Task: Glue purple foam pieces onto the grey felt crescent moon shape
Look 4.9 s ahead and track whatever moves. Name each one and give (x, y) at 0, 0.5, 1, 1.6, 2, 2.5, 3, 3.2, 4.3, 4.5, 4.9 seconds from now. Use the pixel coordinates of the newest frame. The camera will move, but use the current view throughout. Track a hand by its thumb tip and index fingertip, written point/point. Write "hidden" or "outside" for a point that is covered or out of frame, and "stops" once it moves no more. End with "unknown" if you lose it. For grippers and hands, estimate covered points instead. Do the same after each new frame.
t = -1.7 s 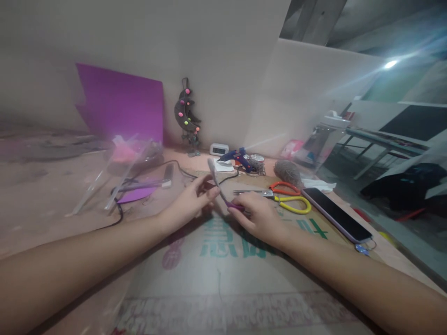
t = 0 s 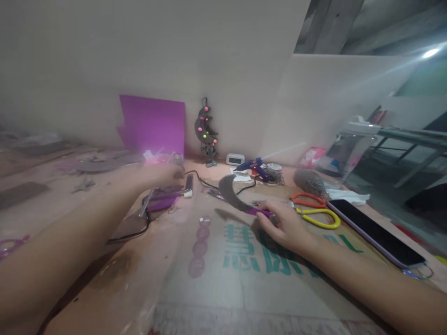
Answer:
purple crescent moon wrapped in grey yarn: (235, 200) (235, 196) (235, 195) (237, 196) (239, 197) (240, 197) (239, 197) (238, 194) (228, 183) stops
blue hot glue gun: (251, 167) (251, 167) (251, 167) (251, 167) (251, 167) (250, 165) (263, 158) (277, 161) (271, 213) stops
right hand: (259, 214)/(260, 217) (258, 221)/(257, 224) (253, 231)/(253, 230) (265, 204)/(263, 201) (269, 189)/(266, 183) (254, 176)/(256, 171) (257, 165)/(260, 170) (266, 169)/(266, 169) (264, 220)/(267, 215) (263, 221)/(267, 216) (261, 222)/(265, 217)

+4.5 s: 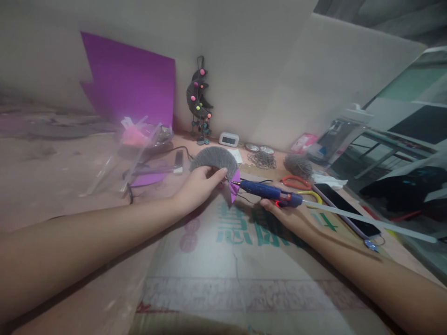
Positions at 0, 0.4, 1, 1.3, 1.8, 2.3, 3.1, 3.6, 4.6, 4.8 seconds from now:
purple crescent moon wrapped in grey yarn: (224, 160) (225, 160) (225, 161) (225, 160) (225, 161) (225, 162) (226, 162) (227, 163) (236, 174) (236, 173)
blue hot glue gun: (268, 192) (267, 194) (267, 194) (267, 193) (269, 191) (271, 189) (274, 186) (276, 182) (246, 149) (248, 148)
left hand: (228, 168)/(225, 180) (229, 169)/(225, 181) (229, 170)/(225, 182) (228, 170)/(224, 181) (229, 170)/(225, 182) (229, 170)/(225, 182) (229, 172)/(225, 183) (228, 172)/(224, 184) (234, 181)/(226, 194) (234, 181)/(226, 193)
right hand: (259, 199)/(262, 195) (257, 201)/(260, 197) (257, 200)/(260, 198) (258, 200)/(259, 194) (261, 195)/(264, 195) (261, 194)/(266, 195) (265, 190)/(271, 194) (270, 186)/(273, 192) (245, 153)/(248, 155) (249, 156)/(251, 155)

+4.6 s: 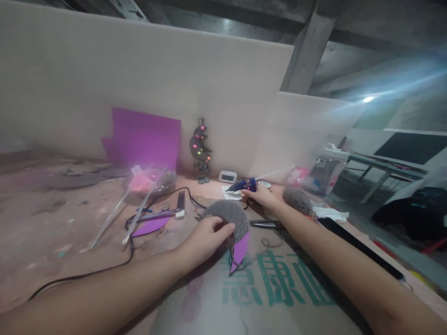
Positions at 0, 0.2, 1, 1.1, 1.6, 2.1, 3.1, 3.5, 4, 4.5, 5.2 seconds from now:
purple crescent moon wrapped in grey yarn: (236, 216) (237, 215) (243, 230) (245, 238) (244, 238) (242, 226) (234, 219) (236, 221) (237, 221) (240, 222) (242, 211)
left hand: (235, 223)/(229, 238) (235, 223)/(228, 237) (242, 234)/(235, 246) (238, 224)/(234, 235) (236, 221)/(235, 225) (238, 226)/(232, 242) (231, 217)/(225, 233) (232, 219)/(226, 236) (233, 218)/(226, 236) (236, 220)/(227, 238) (241, 243)/(245, 217)
right hand: (244, 190)/(246, 191) (247, 193)/(250, 191) (248, 222)/(251, 234) (249, 225)/(254, 239) (249, 226)/(253, 239) (252, 219)/(250, 231) (251, 229)/(252, 236) (252, 226)/(253, 233) (255, 222)/(249, 227) (249, 233)/(253, 247) (254, 223)/(250, 232)

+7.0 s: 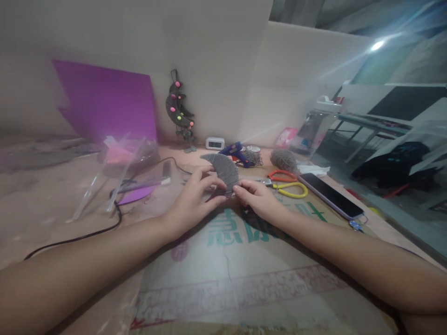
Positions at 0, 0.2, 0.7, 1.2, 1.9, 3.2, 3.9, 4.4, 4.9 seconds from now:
left hand: (224, 197)/(224, 190) (225, 198)/(226, 186) (215, 180)/(217, 181) (224, 194)/(226, 193) (226, 203)/(226, 204) (224, 205)/(224, 206) (224, 201)/(227, 176) (224, 202)/(231, 182) (225, 203)/(230, 183)
right hand: (233, 188)/(237, 198) (233, 188)/(238, 198) (238, 179)/(246, 194) (235, 183)/(242, 196) (231, 191)/(238, 201) (236, 182)/(242, 194) (236, 182)/(242, 195) (230, 193)/(237, 204) (229, 193)/(236, 203)

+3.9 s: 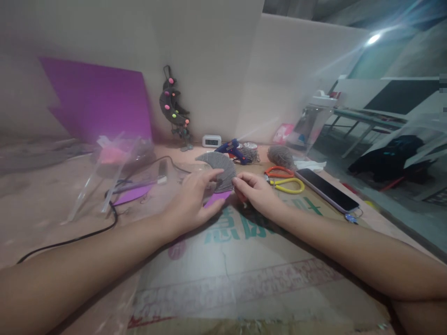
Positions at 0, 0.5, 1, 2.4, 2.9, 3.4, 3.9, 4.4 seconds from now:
left hand: (221, 199)/(223, 173) (220, 200)/(227, 179) (222, 201)/(226, 180) (214, 186)/(221, 179) stops
right hand: (232, 180)/(238, 192) (226, 191)/(234, 201) (225, 191)/(233, 201) (229, 185)/(232, 195) (225, 191)/(228, 197) (229, 185)/(233, 200) (229, 187)/(232, 196) (226, 192)/(227, 194)

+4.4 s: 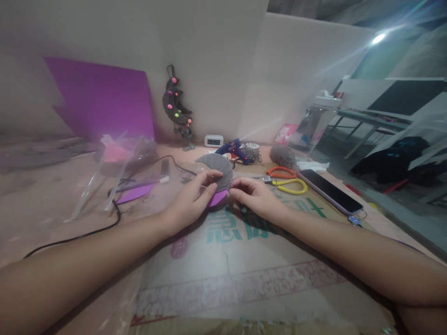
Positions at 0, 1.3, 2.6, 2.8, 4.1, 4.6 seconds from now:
left hand: (215, 185)/(221, 177) (217, 188)/(224, 179) (216, 188)/(225, 182) (214, 186)/(223, 180) (220, 188)/(216, 198) (216, 182)/(217, 191)
right hand: (229, 192)/(229, 194) (230, 191)/(232, 197) (232, 184)/(237, 198) (232, 183)/(237, 196) (234, 181)/(237, 193) (236, 179)/(240, 192)

